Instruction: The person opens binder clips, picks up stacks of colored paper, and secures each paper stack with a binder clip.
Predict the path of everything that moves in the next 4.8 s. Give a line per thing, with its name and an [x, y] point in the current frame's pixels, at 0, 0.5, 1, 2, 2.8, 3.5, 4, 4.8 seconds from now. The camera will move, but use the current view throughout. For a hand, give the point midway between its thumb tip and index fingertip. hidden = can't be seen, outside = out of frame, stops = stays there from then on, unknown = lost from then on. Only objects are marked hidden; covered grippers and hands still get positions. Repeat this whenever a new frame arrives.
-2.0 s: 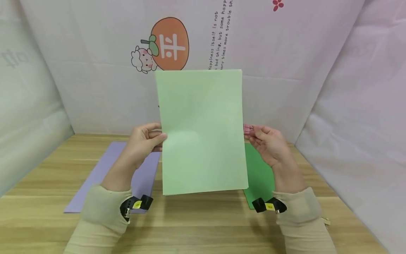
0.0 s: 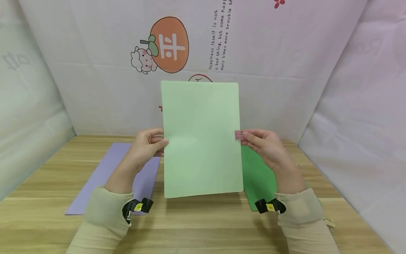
light green paper stack: [202, 139] [202, 145] [201, 151] [201, 163] [201, 171] [202, 176] stops
pink binder clip: [240, 135] [237, 140] [234, 147] [229, 157] [227, 163] [227, 165] [228, 169] [229, 170]
left hand: [172, 136] [172, 140] [173, 145] [176, 154] [177, 159] [179, 162] [178, 162] [174, 164]
right hand: [246, 134] [244, 140] [241, 146] [233, 157] [232, 161] [231, 166] [232, 167] [235, 166]

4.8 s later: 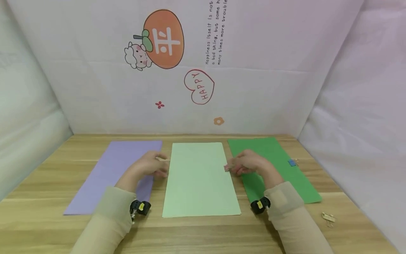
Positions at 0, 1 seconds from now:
left hand: [171, 162] [166, 169]
right hand: [234, 163] [264, 156]

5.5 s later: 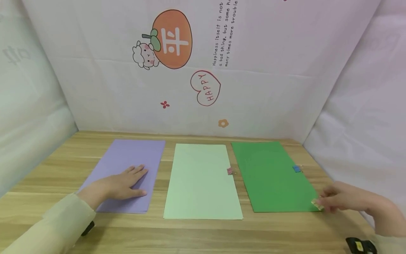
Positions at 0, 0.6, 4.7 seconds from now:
yellow binder clip: hidden [286, 181] [265, 163]
left hand: [152, 181] [139, 172] [103, 156]

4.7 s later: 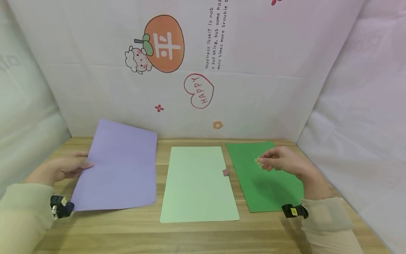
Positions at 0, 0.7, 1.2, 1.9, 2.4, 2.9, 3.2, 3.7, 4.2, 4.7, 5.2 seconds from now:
purple paper stack: [121, 167] [126, 148] [139, 142] [158, 132] [177, 134] [190, 134] [191, 136] stops
yellow binder clip: [259, 162] [262, 148] [264, 136] [250, 128] [236, 127] [237, 127] [237, 128] [237, 130] [237, 130] [235, 131] [233, 131]
left hand: [96, 162] [100, 145] unknown
right hand: [262, 161] [267, 146] [269, 136] [255, 129] [242, 127] [243, 128] [244, 128] [243, 129] stops

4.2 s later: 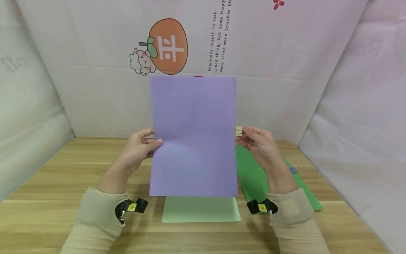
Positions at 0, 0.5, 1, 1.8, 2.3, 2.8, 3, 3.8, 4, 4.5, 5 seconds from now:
purple paper stack: [193, 137] [194, 138] [195, 137] [195, 138] [191, 140] [178, 140] [174, 141] [147, 147] [142, 149] [134, 154] [130, 160]
yellow binder clip: [239, 131] [238, 132] [236, 132] [233, 133] [229, 135] [217, 134] [212, 135] [184, 139] [179, 139] [171, 146] [167, 153]
left hand: [168, 137] [168, 138] [169, 138] [169, 138] [165, 139] [152, 139] [148, 139] [122, 144] [117, 145] [109, 150] [104, 153]
right hand: [245, 130] [244, 131] [242, 131] [239, 133] [235, 134] [223, 136] [217, 137] [190, 140] [185, 140] [175, 147] [171, 153]

